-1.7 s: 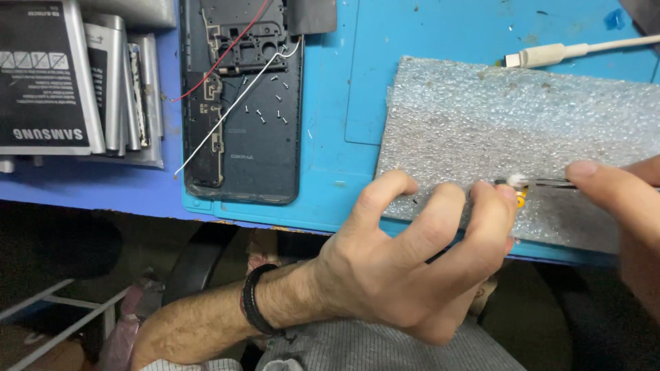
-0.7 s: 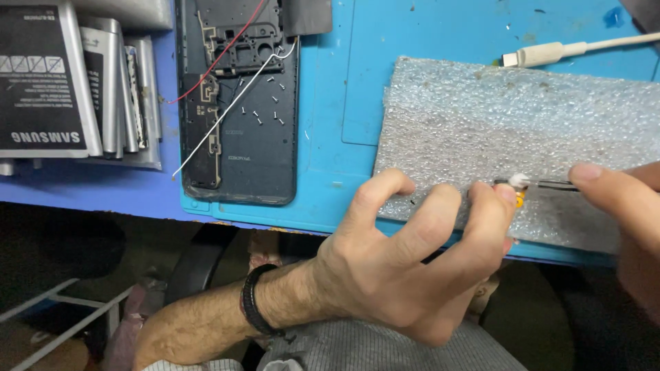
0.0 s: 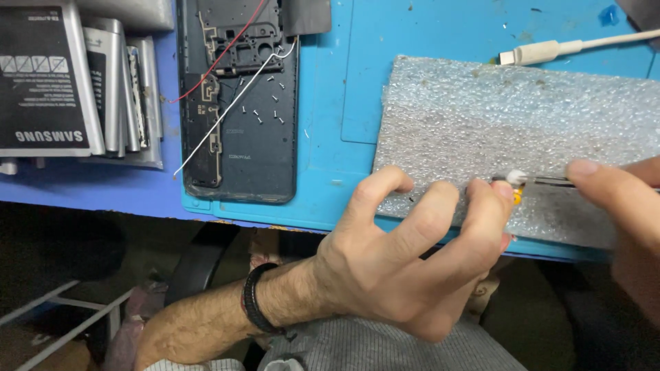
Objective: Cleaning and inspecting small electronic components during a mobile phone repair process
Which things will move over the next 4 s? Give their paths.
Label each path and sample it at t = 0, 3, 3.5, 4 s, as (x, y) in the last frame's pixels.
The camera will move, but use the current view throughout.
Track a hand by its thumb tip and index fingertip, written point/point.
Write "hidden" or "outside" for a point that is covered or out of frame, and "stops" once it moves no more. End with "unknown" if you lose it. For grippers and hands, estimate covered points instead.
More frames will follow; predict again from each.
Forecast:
small component with orange flex cable: (516, 192) (530, 203) (578, 216) (537, 168)
black curved tweezers: (583, 183) hidden (620, 175) hidden
small white cotton wad: (516, 177) hidden (553, 170) hidden
left hand: (513, 205)/(497, 200) (530, 182)/(502, 186) (548, 213)/(514, 222) (508, 179)/(502, 194)

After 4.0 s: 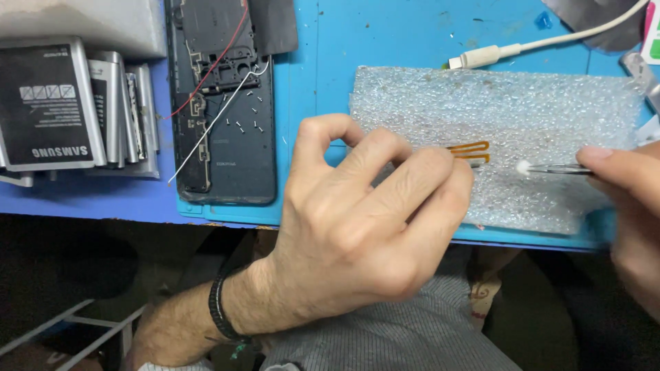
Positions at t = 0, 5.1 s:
small component with orange flex cable: (469, 151) (422, 183)
left hand: (441, 162)/(448, 179) (391, 239)/(412, 169)

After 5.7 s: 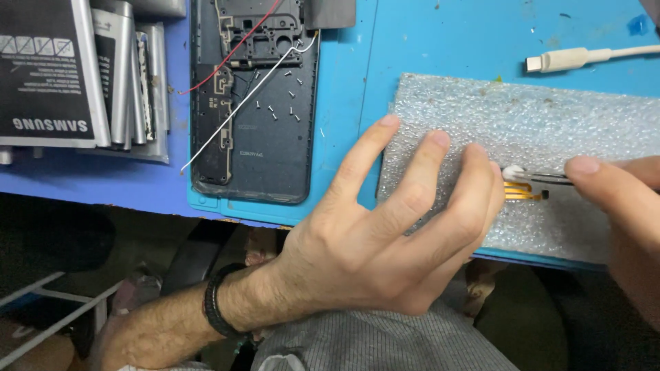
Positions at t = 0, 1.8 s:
right hand: (601, 200)/(585, 166) (605, 200)/(571, 157)

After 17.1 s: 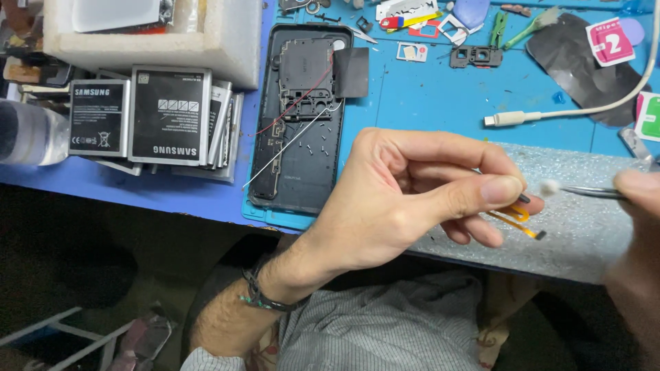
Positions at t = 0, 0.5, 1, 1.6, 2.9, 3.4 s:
small component with orange flex cable: (519, 213) (508, 200) (512, 191) (517, 204) (512, 198) (507, 203)
small white cotton wad: hidden (541, 183) (534, 161) stops
left hand: (507, 186)/(518, 180) (500, 189)/(510, 180) (494, 186)/(504, 120) (462, 170)/(485, 112) (499, 210)/(495, 202) (496, 213)/(488, 211)

